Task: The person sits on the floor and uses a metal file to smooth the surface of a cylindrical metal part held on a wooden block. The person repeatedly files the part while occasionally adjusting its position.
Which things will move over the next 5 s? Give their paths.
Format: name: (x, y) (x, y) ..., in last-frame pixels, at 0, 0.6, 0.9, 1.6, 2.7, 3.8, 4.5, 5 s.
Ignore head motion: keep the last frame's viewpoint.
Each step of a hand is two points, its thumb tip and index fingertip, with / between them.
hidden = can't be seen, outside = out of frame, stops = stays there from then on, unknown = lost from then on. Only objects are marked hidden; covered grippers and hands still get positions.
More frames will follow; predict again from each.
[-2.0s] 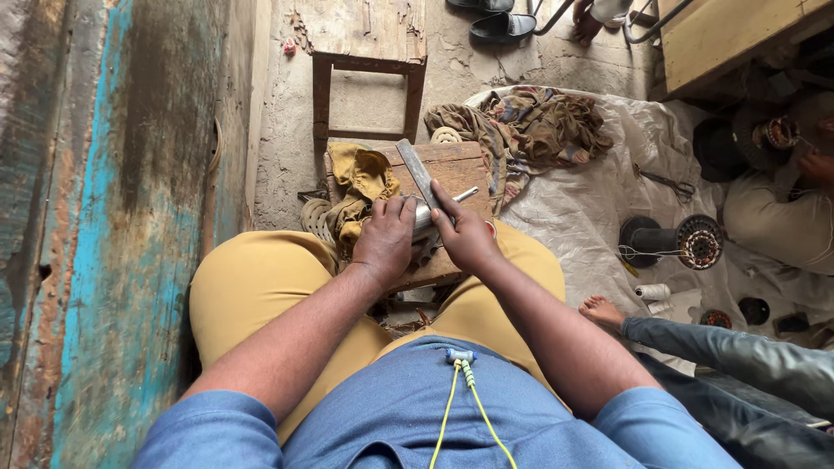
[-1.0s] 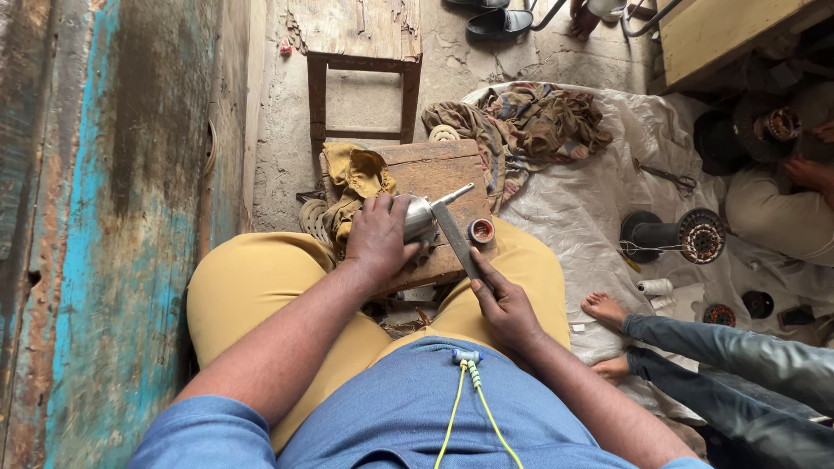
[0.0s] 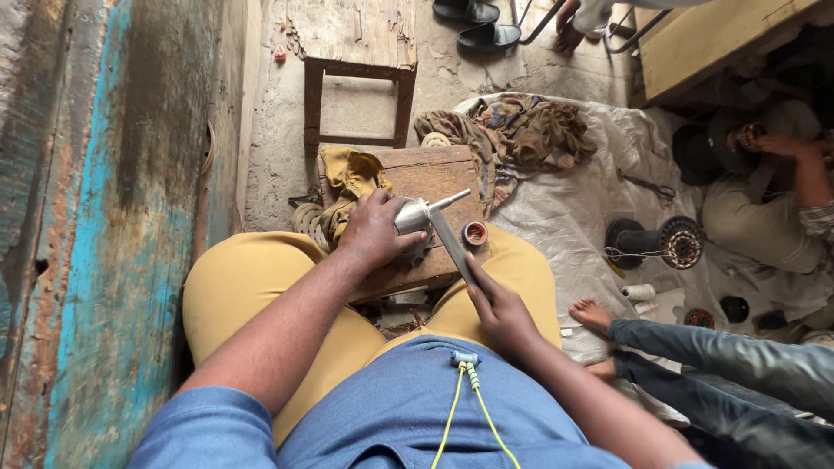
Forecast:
flat metal file: (452, 248) (456, 239) (459, 238) (456, 238) (445, 196) (420, 187) (414, 184) (495, 262)
left hand: (425, 240)/(404, 201) (419, 245)/(405, 203) (421, 248)/(403, 197) (427, 244)/(410, 202) (427, 244)/(408, 184) (414, 251)/(403, 200) (405, 240)/(402, 200) (420, 252)/(400, 197)
right hand: (470, 292)/(471, 256) (473, 284)/(473, 248) (478, 284)/(478, 250) (474, 283)/(475, 248) (460, 243)/(462, 209) (440, 228)/(437, 194) (430, 219)/(426, 186) (513, 303)/(510, 271)

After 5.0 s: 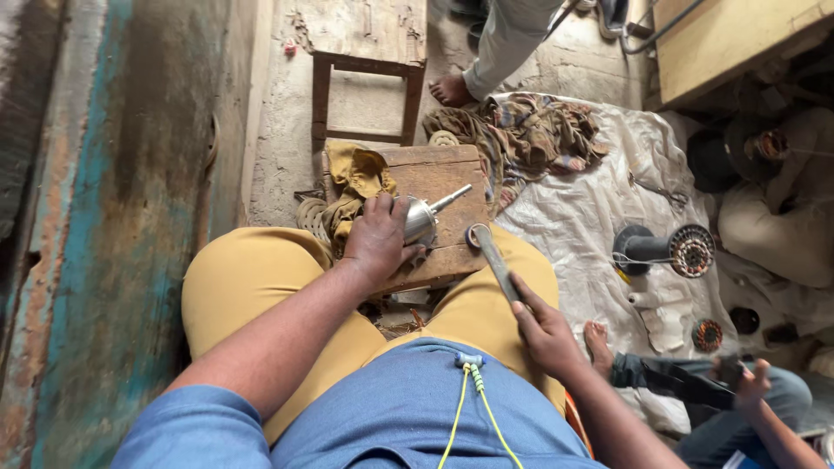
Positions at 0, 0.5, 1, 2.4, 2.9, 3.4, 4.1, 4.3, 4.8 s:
flat metal file: (496, 264) (465, 224) (456, 200) (439, 204) (472, 245) (449, 235) (426, 188) (416, 180) (415, 181)
silver cylindrical metal rotor with shaft: (416, 220) (434, 203) (428, 201) (416, 209) (414, 211) (409, 215) stops
left hand: (422, 251)/(403, 196) (419, 235)/(419, 190) (427, 232)/(414, 181) (424, 236)/(404, 192) (420, 246)/(399, 189) (410, 244)/(395, 195) (407, 246)/(399, 199) (408, 247)/(399, 198) (416, 245)/(397, 205)
right hand: (513, 306)/(512, 274) (478, 266)/(480, 225) (468, 249)/(471, 207) (449, 246)/(451, 208) (480, 288)/(487, 250) (465, 281)/(466, 246) (438, 232)/(442, 194) (432, 227)/(434, 192) (431, 230)/(433, 194)

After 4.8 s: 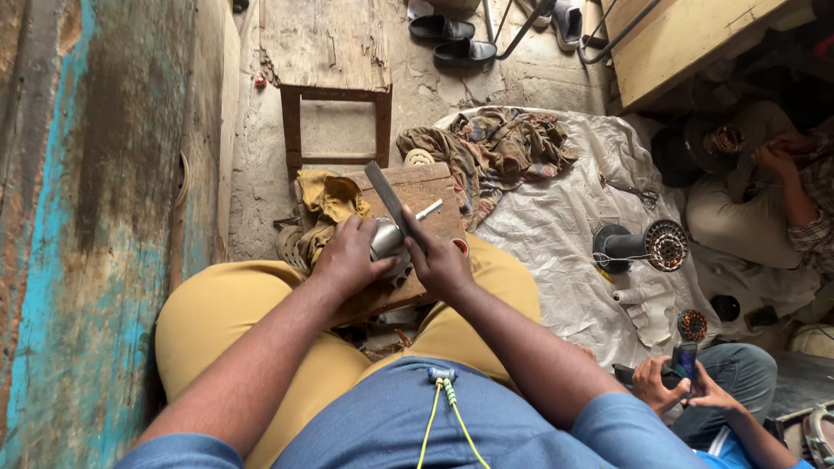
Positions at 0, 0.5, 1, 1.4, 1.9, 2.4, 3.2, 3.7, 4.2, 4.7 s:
flat metal file: (390, 199) (465, 264) (440, 253) (403, 208) (469, 278) (435, 253) (464, 280) (431, 255) (393, 193) (461, 276)
right hand: (411, 247)/(409, 211) (480, 308)/(480, 273) (461, 298)/(460, 261) (422, 252)/(422, 215) (491, 323)/(490, 289) (457, 299)/(456, 263) (483, 315)/(481, 279) (457, 301)/(453, 265) (411, 241)/(413, 207) (477, 318)/(478, 283)

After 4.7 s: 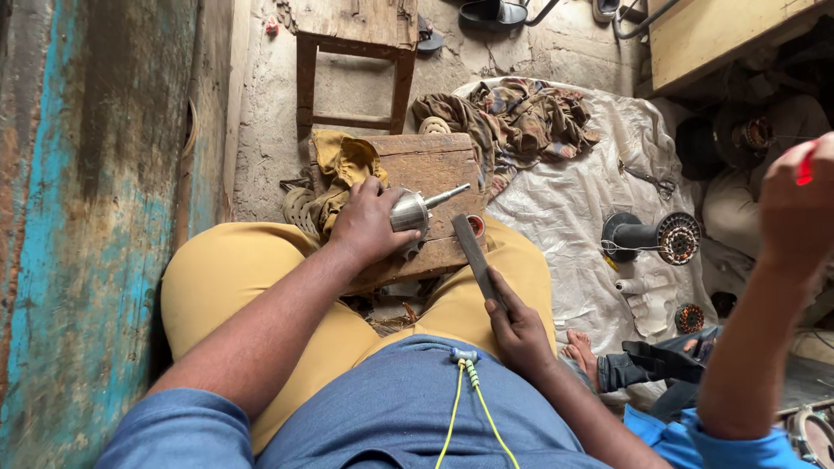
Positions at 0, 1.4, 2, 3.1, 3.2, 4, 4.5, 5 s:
flat metal file: (474, 258) (470, 259) (444, 232) (463, 249) (460, 239) (419, 178) (505, 262) (457, 242)
right hand: (488, 303)/(491, 267) (485, 307)/(489, 271) (461, 279)/(463, 242) (478, 295)/(481, 260) (474, 287)/(477, 252) (432, 224)/(436, 188) (517, 310)/(517, 278) (475, 288)/(474, 256)

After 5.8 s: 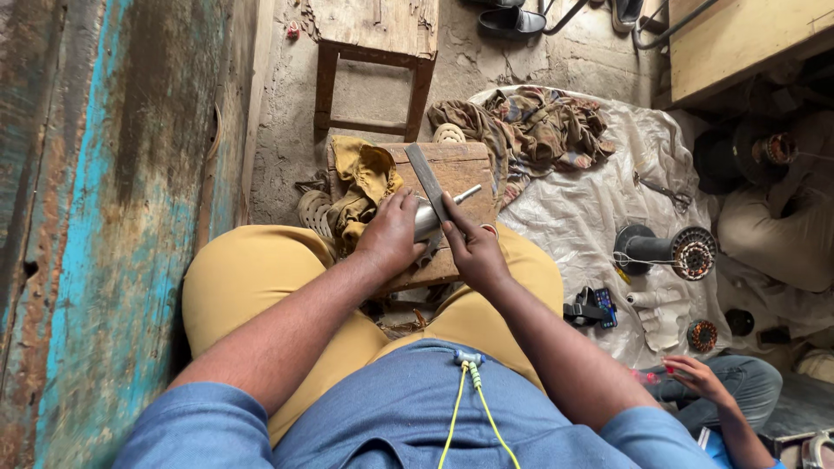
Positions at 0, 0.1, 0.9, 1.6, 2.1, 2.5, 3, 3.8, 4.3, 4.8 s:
flat metal file: (427, 182) (442, 213) (472, 238) (471, 204) (439, 165) (479, 249) (444, 218) (441, 208) (465, 244) (438, 174)
right hand: (448, 232)/(449, 201) (462, 256)/(463, 224) (489, 282)/(489, 251) (486, 257)/(486, 227) (450, 214)/(457, 183) (490, 293)/(494, 261) (457, 264)/(463, 231) (456, 249)/(460, 219) (481, 289)/(483, 256) (450, 222)/(456, 188)

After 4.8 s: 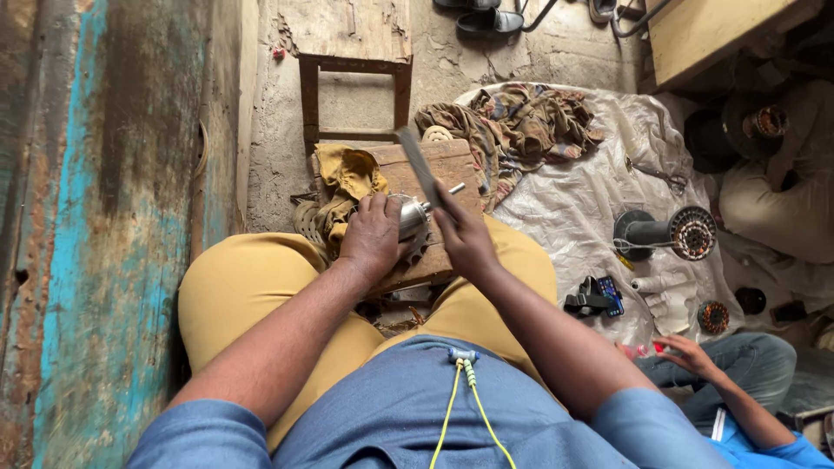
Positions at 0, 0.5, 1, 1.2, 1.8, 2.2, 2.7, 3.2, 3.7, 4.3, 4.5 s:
flat metal file: (420, 168) (427, 205) (459, 227) (461, 234) (424, 203) (459, 209) (434, 212) (435, 221) (412, 184) (453, 234) (446, 231)
left hand: (410, 246)/(395, 198) (407, 246)/(394, 202) (425, 237)/(398, 198) (423, 243)/(395, 200) (416, 246)/(398, 198) (411, 248)/(400, 198) (410, 246)/(399, 201) (422, 242)/(394, 199) (417, 239)/(392, 199) (419, 245)/(393, 192) (411, 242)/(395, 193)
right hand: (436, 213)/(439, 180) (447, 249)/(448, 215) (480, 268)/(477, 236) (481, 277)/(479, 245) (443, 240)/(443, 206) (476, 253)/(476, 222) (451, 256)/(452, 223) (453, 265)/(453, 230) (427, 223)/(429, 188) (472, 277)/(471, 246) (467, 271)/(465, 236)

